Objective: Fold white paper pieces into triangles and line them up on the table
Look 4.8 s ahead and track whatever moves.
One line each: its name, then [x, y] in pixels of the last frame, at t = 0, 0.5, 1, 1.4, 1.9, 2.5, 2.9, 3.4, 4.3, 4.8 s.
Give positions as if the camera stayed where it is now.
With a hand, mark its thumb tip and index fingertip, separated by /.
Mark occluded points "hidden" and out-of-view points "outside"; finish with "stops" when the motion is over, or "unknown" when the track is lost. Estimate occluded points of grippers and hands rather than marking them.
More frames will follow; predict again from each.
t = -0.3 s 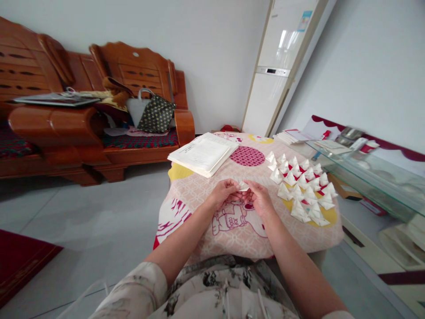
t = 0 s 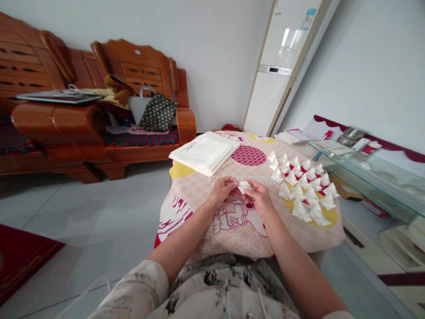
left hand: [242, 183]/[237, 184] [238, 186]/[237, 185] [238, 194]/[240, 193] [238, 195]/[241, 194] [241, 193]/[243, 192] [242, 193]/[243, 193] [241, 193]/[241, 193] [240, 192]/[241, 192] [240, 186]/[239, 186] [237, 190]/[241, 185]
right hand: [244, 191]/[243, 181] [244, 191]/[244, 181] [241, 194]/[244, 186] [250, 192]/[245, 190] [249, 194]/[244, 194] [247, 193]/[245, 196] [248, 193]/[246, 196] [247, 193]/[246, 196] [248, 190]/[248, 190] [249, 191]/[243, 189]

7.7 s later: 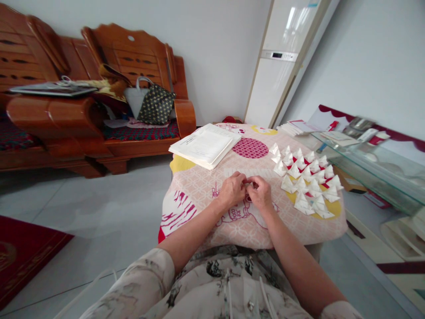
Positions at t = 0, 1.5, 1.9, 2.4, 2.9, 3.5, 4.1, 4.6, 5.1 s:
left hand: [242, 186]/[246, 186] [239, 182]/[243, 182] [239, 182]/[243, 182] [238, 183]/[242, 183] [239, 185]/[243, 185] [238, 186]/[242, 186] [241, 178]/[242, 174] [239, 180]/[239, 179] [233, 184]/[238, 181]
right hand: [250, 186]/[247, 184] [253, 180]/[249, 176] [250, 179]/[246, 177] [250, 181]/[247, 183] [250, 184]/[252, 194] [252, 187]/[258, 195] [256, 176]/[256, 189] [248, 185]/[247, 184] [247, 185]/[248, 190]

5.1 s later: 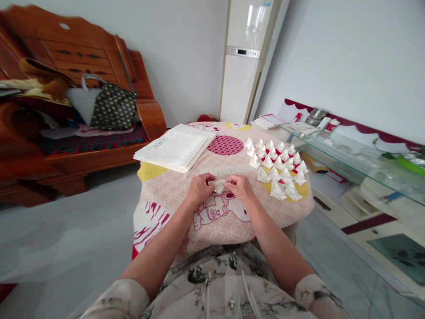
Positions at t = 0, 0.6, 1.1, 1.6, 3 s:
white folded paper triangle: [219, 185] [216, 185] [259, 176] [308, 192] [305, 190]
left hand: [210, 185]/[216, 180] [207, 169]/[209, 176] [211, 176]/[212, 176] stops
right hand: [224, 184]/[226, 188] [223, 188]/[225, 185] [265, 182]/[264, 184] [315, 195]/[312, 197] [310, 195]/[307, 198]

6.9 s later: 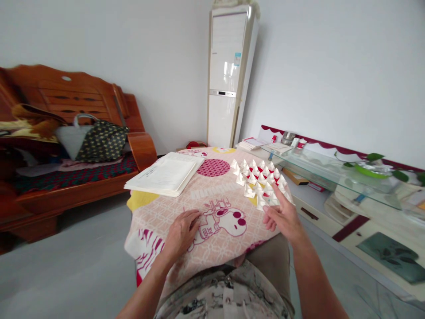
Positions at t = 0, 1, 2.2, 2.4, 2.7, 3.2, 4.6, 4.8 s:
left hand: [199, 220]/[202, 214] [199, 221]/[202, 215] [200, 221]/[202, 214] [200, 221]/[202, 214] [199, 221]/[202, 214] [199, 221]/[202, 215] [184, 183]/[177, 179] [185, 182]/[179, 178]
right hand: [263, 206]/[274, 187] [260, 207]/[270, 189] [264, 210]/[279, 199] [262, 210]/[274, 199] [259, 212]/[270, 200] [249, 222]/[249, 210] [213, 188]/[209, 186] [212, 189]/[208, 188]

